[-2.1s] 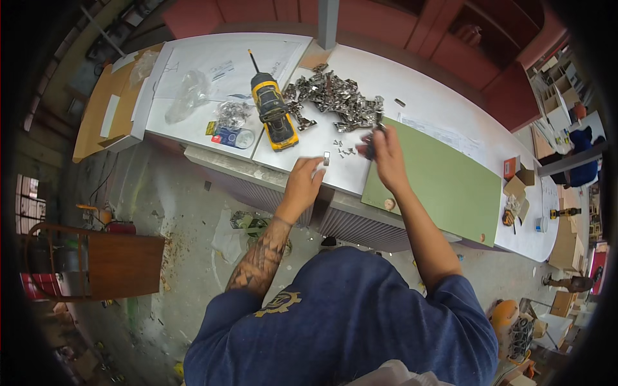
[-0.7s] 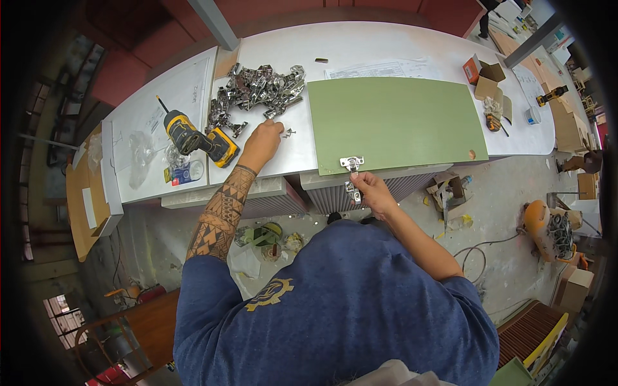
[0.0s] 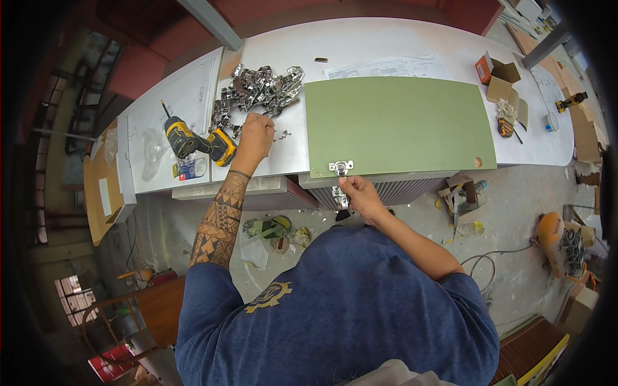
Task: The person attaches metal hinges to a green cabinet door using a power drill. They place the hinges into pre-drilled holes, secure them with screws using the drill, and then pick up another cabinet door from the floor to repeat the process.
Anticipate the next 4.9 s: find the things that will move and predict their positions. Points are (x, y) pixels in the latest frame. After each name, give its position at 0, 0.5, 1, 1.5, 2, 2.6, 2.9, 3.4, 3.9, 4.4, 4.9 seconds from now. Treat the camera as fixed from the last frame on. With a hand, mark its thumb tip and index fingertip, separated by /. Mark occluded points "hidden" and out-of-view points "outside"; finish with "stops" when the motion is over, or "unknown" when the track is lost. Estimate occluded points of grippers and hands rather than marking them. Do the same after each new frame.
yellow and black cordless drill: (195, 142) (195, 142) (195, 142) (195, 142) (195, 142) (195, 142) (195, 142) (194, 140) (191, 158) (247, 172) (274, 165)
small screw: hidden (151, 91) (165, 99) (165, 95) (164, 97) (161, 100) (163, 98) (163, 95) (229, 110) (332, 144) (341, 158)
left hand: (269, 126)/(270, 123) (153, 94)/(152, 88) (163, 97)/(165, 96) (164, 88)/(166, 91) (164, 90)/(166, 93) (161, 97)/(169, 98) (177, 137)/(181, 128) (206, 133)/(194, 128) (195, 162)/(195, 143) (249, 200)/(251, 190) (268, 196)/(262, 189)

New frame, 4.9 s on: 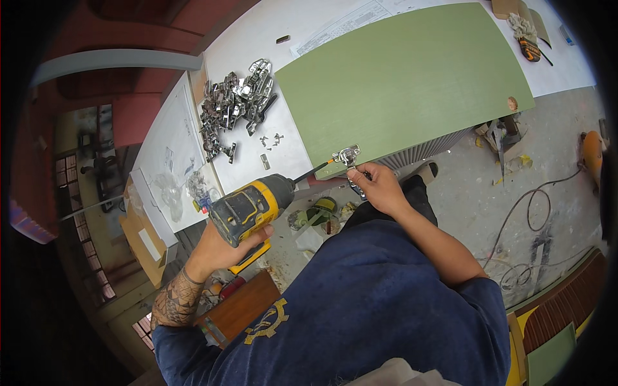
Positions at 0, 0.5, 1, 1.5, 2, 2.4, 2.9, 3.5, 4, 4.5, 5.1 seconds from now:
yellow and black cordless drill: (250, 212) (258, 206) (262, 204) (262, 205) (262, 206) (262, 205) (262, 205) (262, 204) (263, 203) (272, 193) (275, 192)

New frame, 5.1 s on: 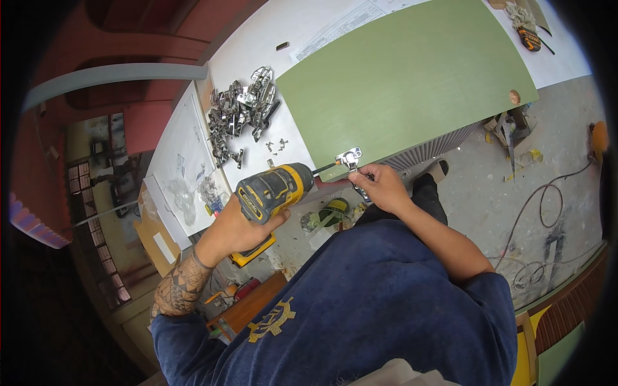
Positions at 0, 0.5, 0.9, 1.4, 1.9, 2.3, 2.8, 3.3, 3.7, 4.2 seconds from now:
yellow and black cordless drill: (272, 197) (224, 225) (273, 233) (287, 235) (305, 224) (308, 228) (289, 216) (275, 206) (280, 200) (281, 193)
small screw: hidden hidden hidden hidden (360, 120) (375, 139) (361, 151) (355, 154) stops
left hand: (287, 211)/(288, 196) (240, 225)/(239, 211) (282, 231)/(278, 223) (293, 238)/(290, 229) (315, 233)/(310, 216) (325, 237)/(320, 223) (309, 229)/(304, 216) (293, 221)/(287, 211) (298, 221)/(294, 200) (298, 213)/(295, 191)
right hand: (352, 174)/(360, 177) (364, 182)/(379, 169) (301, 133)/(299, 126) (298, 114)/(296, 109) (362, 118)/(357, 116) (381, 133)/(374, 134) (365, 149)/(358, 149) (356, 155)/(347, 154) stops

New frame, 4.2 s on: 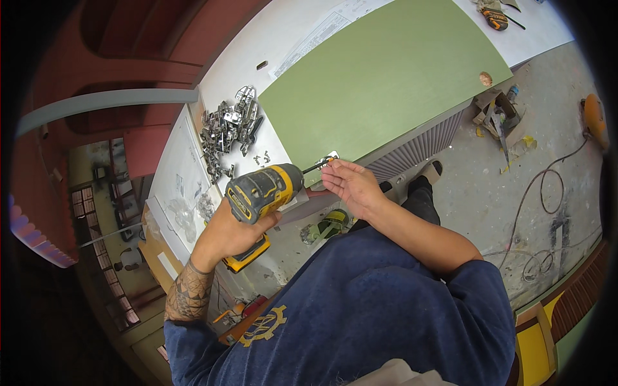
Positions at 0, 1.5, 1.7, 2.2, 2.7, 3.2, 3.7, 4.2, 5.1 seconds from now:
yellow and black cordless drill: (262, 198) (204, 211) (202, 234) (262, 254) (265, 246) (273, 245) (262, 246) (255, 256) (279, 201)
metal cabinet hinge: hidden hidden hidden hidden hidden hidden hidden (227, 165) (446, 133)
small screw: hidden hidden hidden hidden (262, 160) (271, 160) (233, 176) (215, 190) (286, 81)
left hand: (278, 215)/(276, 196) (220, 210)/(221, 198) (212, 227)/(208, 213) (267, 251)/(265, 239) (271, 241)/(266, 228) (281, 242)/(279, 231) (262, 245)/(262, 231) (255, 251)/(254, 238) (279, 199)/(287, 176)
right hand: (336, 160)/(328, 162) (323, 163)/(325, 162) (277, 163)/(276, 154) (273, 145)/(275, 142) (265, 155)/(264, 152) (269, 154)/(269, 156) (232, 169)/(234, 171) (235, 166)/(226, 162) (456, 124)/(443, 122)

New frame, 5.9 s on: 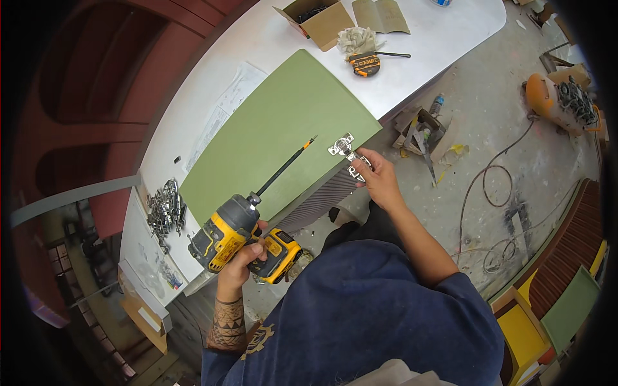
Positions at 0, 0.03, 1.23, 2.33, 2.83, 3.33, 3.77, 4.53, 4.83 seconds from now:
yellow and black cordless drill: (237, 239) (236, 239) (250, 211) (256, 203) (256, 203) (261, 194) (278, 169) (277, 167) (274, 171)
small screw: (316, 137) (316, 137) (329, 148) (335, 150) (333, 151) (335, 148) (339, 143) (337, 144) hidden
left hand: (257, 246)/(257, 221) (257, 246)/(258, 221) (270, 227)/(266, 215) (271, 221)/(268, 215) (271, 221)/(268, 213) (281, 211)/(275, 195) (288, 192)/(287, 171) (285, 186)/(287, 168) (289, 196)/(285, 178)

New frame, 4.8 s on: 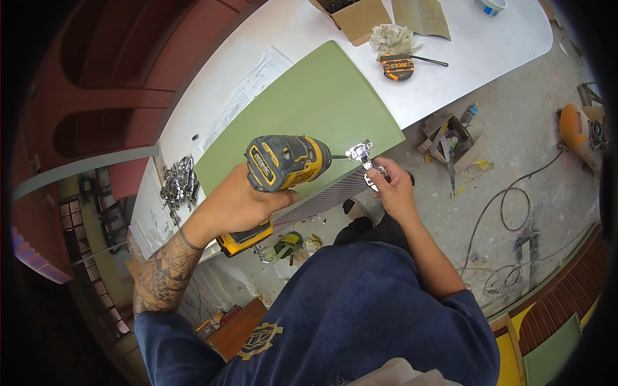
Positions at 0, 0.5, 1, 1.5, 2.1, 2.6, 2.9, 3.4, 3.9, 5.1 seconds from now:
yellow and black cordless drill: (283, 171) (208, 267) (243, 274) (252, 278) (242, 243) (272, 218) (268, 218) (256, 216) (276, 187) (295, 155)
metal cabinet hinge: (367, 163) (369, 155) (366, 151) stops
small screw: hidden hidden hidden hidden (294, 164) (356, 155) (365, 149) (357, 152) (360, 143) (382, 149)
left hand: (294, 199)/(293, 178) (221, 266)/(221, 252) (245, 269)/(246, 262) (254, 270)/(254, 263) (254, 246)/(254, 232) (288, 231)/(291, 213) (285, 232)/(288, 212) (273, 232)/(276, 214) (292, 209)/(288, 192) (305, 184)/(303, 165)
right hand: (369, 167)/(371, 158) (370, 159)/(385, 138) (226, 187)/(221, 185) (227, 176)/(227, 174) (298, 164)/(296, 159) (368, 152)/(362, 150) (371, 148)/(364, 146) (363, 150)/(354, 150) (360, 145)/(350, 140) (364, 148)/(351, 142)

